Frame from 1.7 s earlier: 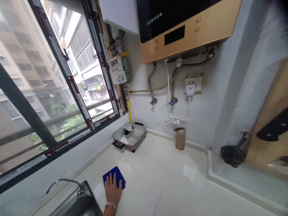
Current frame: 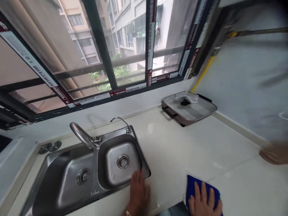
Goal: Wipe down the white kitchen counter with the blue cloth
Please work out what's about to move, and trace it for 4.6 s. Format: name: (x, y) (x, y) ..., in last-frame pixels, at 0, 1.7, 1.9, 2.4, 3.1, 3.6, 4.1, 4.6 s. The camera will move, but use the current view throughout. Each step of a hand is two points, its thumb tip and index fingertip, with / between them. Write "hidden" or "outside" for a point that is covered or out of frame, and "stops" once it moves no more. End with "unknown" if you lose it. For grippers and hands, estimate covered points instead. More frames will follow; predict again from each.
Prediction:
blue cloth: (203, 197) (147, 140) (156, 154) (229, 205) hidden outside outside outside
left hand: (145, 186)/(143, 171) (145, 182)/(141, 168) (143, 178)/(138, 165) (188, 158)/(183, 147) (233, 172)/(226, 158) (231, 170)/(225, 156) (229, 168)/(222, 155) (225, 168)/(221, 156)
right hand: (187, 193)/(192, 179) (140, 144)/(138, 135) (149, 160)/(146, 148) (212, 201)/(214, 183) unknown

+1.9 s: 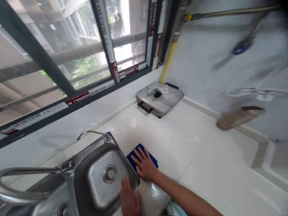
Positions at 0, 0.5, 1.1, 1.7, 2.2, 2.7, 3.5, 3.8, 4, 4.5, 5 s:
blue cloth: (142, 160) (210, 186) outside outside outside outside (242, 141) (244, 137) (242, 140) (242, 191) outside
left hand: (134, 192)/(126, 180) (172, 155)/(166, 144) (207, 154)/(200, 142) (206, 152)/(199, 140) (204, 151)/(196, 140) (201, 152)/(196, 141) (196, 151)/(195, 141) (193, 151)/(193, 141) (194, 150)/(193, 141) (195, 149)/(193, 140) (198, 152)/(194, 141)
right hand: (137, 168)/(131, 157) (197, 187)/(196, 170) outside outside outside (272, 201)/(287, 195) (229, 135)/(239, 129) (232, 131)/(242, 126) (230, 134)/(240, 128) (225, 183)/(236, 172) outside

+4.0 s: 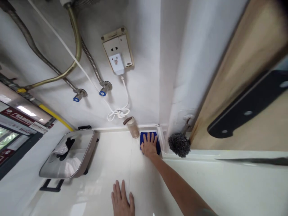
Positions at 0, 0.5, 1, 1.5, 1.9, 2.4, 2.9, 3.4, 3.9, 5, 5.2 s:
blue cloth: (150, 143) (170, 205) outside outside outside outside (286, 171) (265, 181) (258, 163) outside outside
left hand: (128, 194)/(123, 182) (127, 192)/(122, 181) (128, 196)/(123, 183) (153, 185)/(146, 172) (176, 179)/(165, 163) unknown
right hand: (142, 144)/(144, 135) (162, 207)/(156, 190) outside outside outside outside (259, 163)/(263, 150) (249, 177)/(244, 161) (244, 157)/(242, 145) outside/(219, 207) outside

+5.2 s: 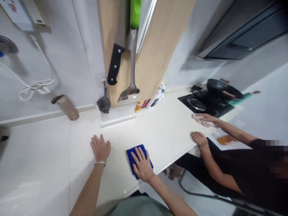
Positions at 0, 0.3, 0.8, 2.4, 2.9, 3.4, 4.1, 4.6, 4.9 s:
blue cloth: (139, 161) (141, 162) (140, 164) (139, 152) (133, 133) (133, 131) (93, 135) (92, 121) (91, 127)
left hand: (108, 142)/(102, 136) (103, 147)/(101, 140) (46, 175)/(40, 167) (47, 177)/(40, 167) unknown
right hand: (134, 165)/(131, 153) (152, 159)/(151, 152) (143, 158)/(145, 158) (130, 150)/(134, 140) (126, 131)/(131, 124) (127, 132)/(130, 124) (85, 137)/(90, 127) (84, 123)/(89, 114) (82, 129)/(88, 120)

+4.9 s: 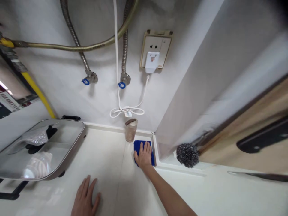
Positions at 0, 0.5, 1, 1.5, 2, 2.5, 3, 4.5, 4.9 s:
blue cloth: (144, 153) outside outside outside outside outside outside outside outside
left hand: (97, 195)/(96, 179) (98, 194)/(96, 178) outside/(158, 205) outside outside outside/(162, 209) (137, 212)/(133, 196) outside outside
right hand: (135, 152)/(142, 143) (156, 215)/(166, 196) outside outside outside outside outside outside outside

